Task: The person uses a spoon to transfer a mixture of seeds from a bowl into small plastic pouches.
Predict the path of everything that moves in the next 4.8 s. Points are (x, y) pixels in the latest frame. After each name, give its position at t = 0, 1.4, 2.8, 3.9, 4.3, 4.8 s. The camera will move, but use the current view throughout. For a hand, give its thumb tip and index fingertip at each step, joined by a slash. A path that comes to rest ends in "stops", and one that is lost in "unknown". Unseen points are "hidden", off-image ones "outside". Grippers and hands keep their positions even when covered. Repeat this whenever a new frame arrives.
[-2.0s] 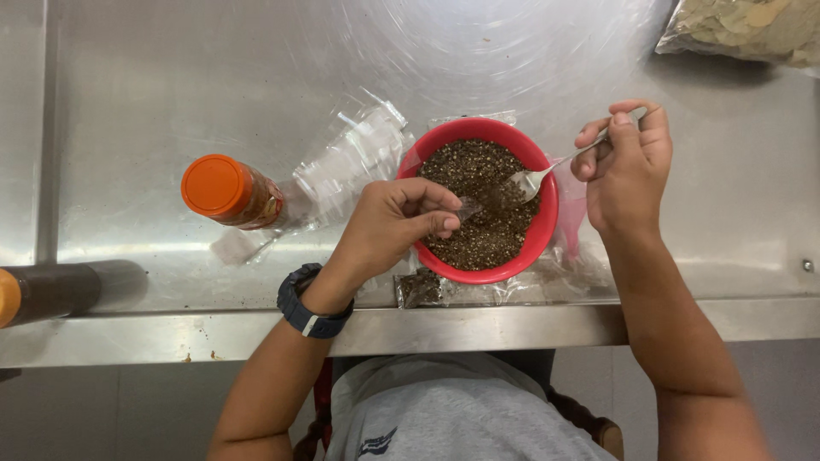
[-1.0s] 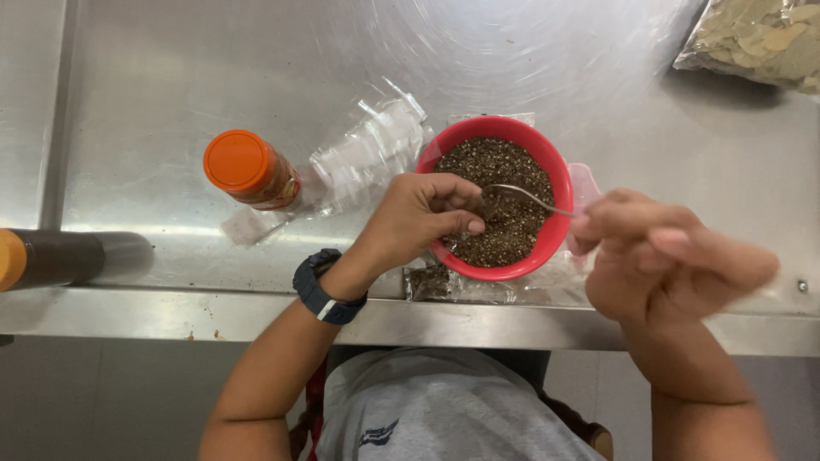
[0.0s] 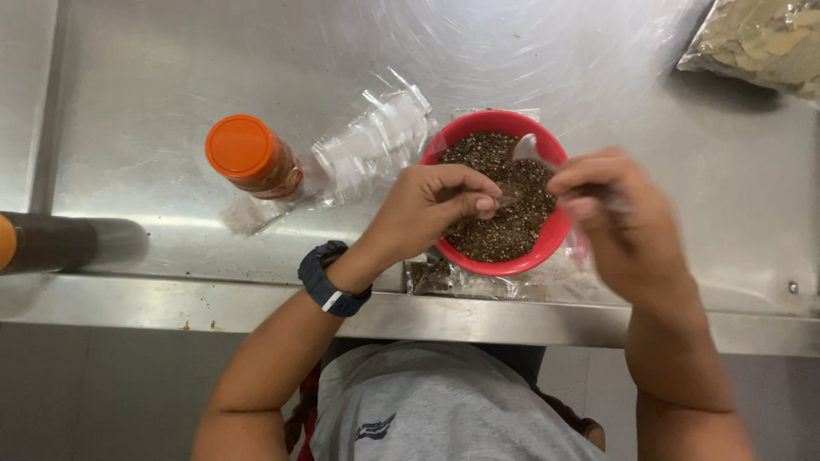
metal spoon: (561, 173) (582, 199) (609, 182) (552, 158) stops
narrow clear plastic pouch: (492, 202) (495, 206) (496, 203) (531, 217) (515, 287) (508, 283)
left hand: (490, 201)/(502, 191) (490, 213)/(496, 191) (492, 210)/(493, 195) (511, 241)/(520, 243) (432, 294)/(433, 290) (398, 168)/(391, 127)
right hand: (556, 209)/(560, 185) (714, 218)/(712, 183) (725, 197)/(708, 166) (581, 227)/(602, 235) (619, 277)/(618, 282) (622, 230)/(638, 216)

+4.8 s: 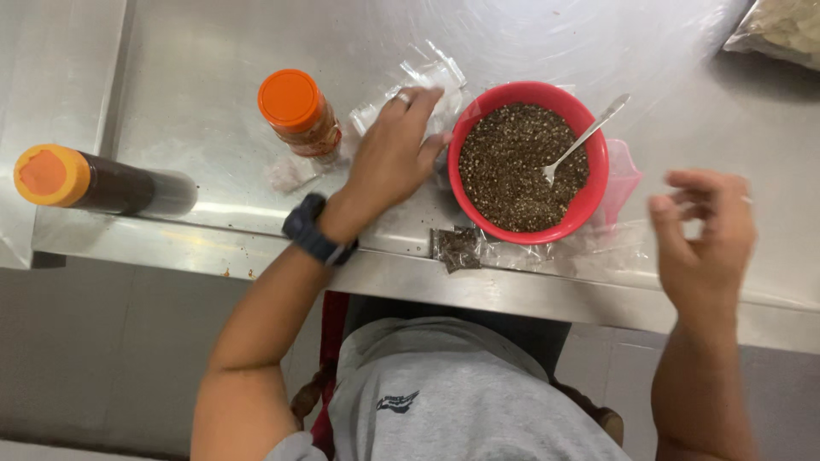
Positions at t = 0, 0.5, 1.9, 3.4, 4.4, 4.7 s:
metal spoon: (584, 138) (584, 138) (584, 138) (584, 138) (636, 127) (632, 129)
narrow clear plastic pouch: hidden (473, 136) (536, 163) (531, 186) (518, 179) (515, 182)
left hand: (442, 135)/(438, 94) (484, 129)/(480, 106) (539, 155)/(528, 160) (536, 176)/(539, 168) (529, 157)/(531, 171) (532, 157)/(536, 167)
right hand: (662, 200)/(679, 185) (489, 142)/(492, 127) (643, 92)/(684, 66) (547, 189)/(545, 182) (727, 73)/(703, 80) (733, 71)/(704, 77)

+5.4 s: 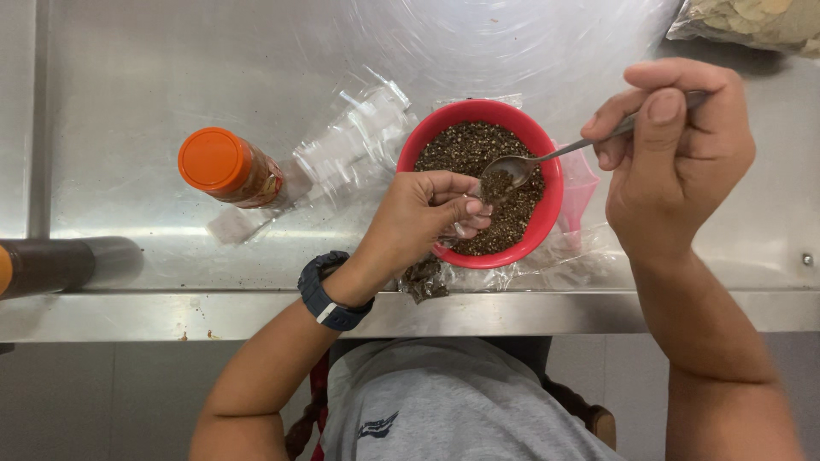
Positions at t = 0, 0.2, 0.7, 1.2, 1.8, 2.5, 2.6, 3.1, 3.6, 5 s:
metal spoon: (577, 146) (579, 161) (547, 152) (521, 144) (520, 143) (574, 155) (572, 154) (593, 133) (578, 172) (599, 136)
left hand: (476, 200)/(484, 191) (475, 199)/(482, 188) (473, 190)/(485, 178) (479, 194)/(493, 184) (485, 186)/(497, 198) (480, 178)/(491, 190) stops
right hand: (667, 93)/(639, 91) (689, 143)/(664, 117) (570, 134)/(610, 94) (505, 192)/(511, 186) (526, 121)/(542, 92) (641, 92)/(614, 102) (644, 89)/(617, 101) (722, 56)/(674, 88) (692, 156)/(657, 135) (736, 64)/(684, 95)

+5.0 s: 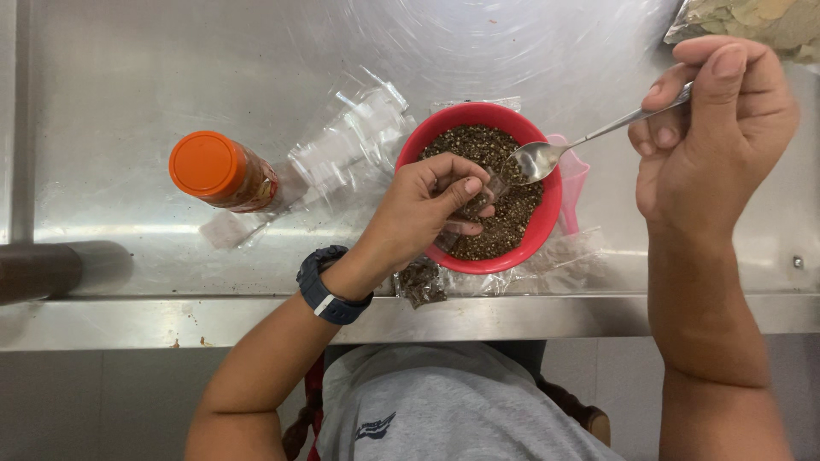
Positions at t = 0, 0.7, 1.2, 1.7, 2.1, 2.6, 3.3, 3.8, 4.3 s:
metal spoon: (597, 134) (563, 153) (525, 153) stops
narrow clear plastic pouch: (464, 215) (460, 217) (445, 199) (456, 226) (516, 222) (582, 226) (620, 163) (567, 182) (622, 184)
left hand: (476, 179)/(488, 182) (481, 184)/(496, 181) (459, 159)/(485, 138) (482, 218)/(515, 175) (511, 248)/(537, 234) (505, 276)/(535, 248) (515, 236)/(535, 231) (550, 282)/(566, 145) (511, 240)/(524, 243)
right hand: (733, 62)/(682, 93) (651, 94)/(621, 98) (506, 158)/(523, 157) (525, 189)/(535, 192) (578, 223)/(593, 230) (727, 170)/(683, 144) unknown

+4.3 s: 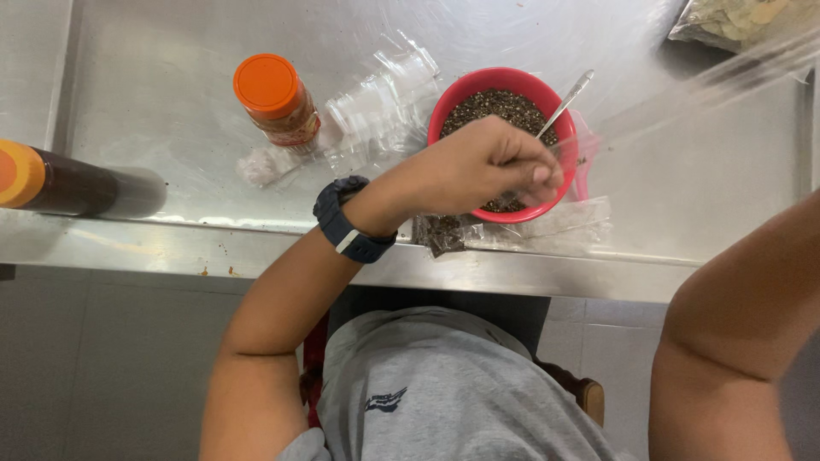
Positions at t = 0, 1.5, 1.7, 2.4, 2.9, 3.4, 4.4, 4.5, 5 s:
metal spoon: (553, 118) (553, 118) (553, 118) (553, 118) (553, 118) (553, 118) (569, 126) (572, 122) (581, 103)
narrow clear plastic pouch: (660, 109) (522, 226) stops
narrow clear plastic pouch: hidden (402, 148) (412, 135) (476, 145) (485, 155) (492, 168) (478, 154) (478, 152) (479, 159)
left hand: (549, 176)/(559, 185) (401, 121)/(400, 117) (401, 121)/(400, 121) (491, 131)/(487, 127) (494, 156)/(493, 149) (495, 168)/(494, 159) (489, 161)/(486, 141) (489, 160)/(486, 139) (490, 169)/(490, 142)
right hand: (777, 108)/(779, 100) (436, 141)/(432, 127) (448, 137)/(452, 129) (511, 139)/(510, 109) (501, 153)/(497, 147) (501, 161)/(503, 164) (630, 58)/(606, 68) (643, 57)/(618, 66) (664, 47)/(632, 62)

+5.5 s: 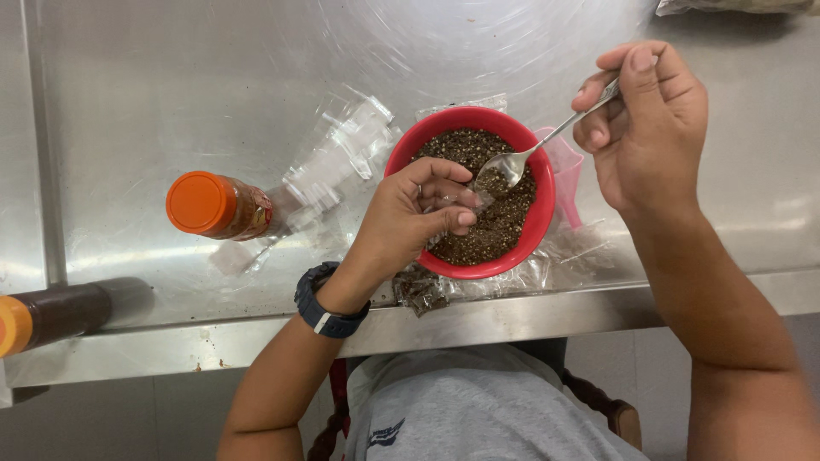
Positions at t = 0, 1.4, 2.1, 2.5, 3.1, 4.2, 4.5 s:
metal spoon: (559, 131) (525, 169) (558, 146) (578, 128) (570, 131) (569, 151) (560, 147)
narrow clear plastic pouch: (456, 202) (460, 193) (464, 195) (473, 198) (473, 199) (464, 208) (463, 207)
left hand: (470, 212)/(469, 177) (474, 218)/(474, 153) (458, 177)/(465, 175) (463, 187)/(468, 179) (468, 189)/(473, 175) (478, 224)/(480, 189) (476, 224)/(479, 189)
right hand: (646, 53)/(614, 79) (489, 186)/(494, 175) (602, 96)/(590, 99) (667, 68)/(646, 76) (664, 60)/(642, 75) (629, 104)/(613, 111) (626, 86)/(609, 90)

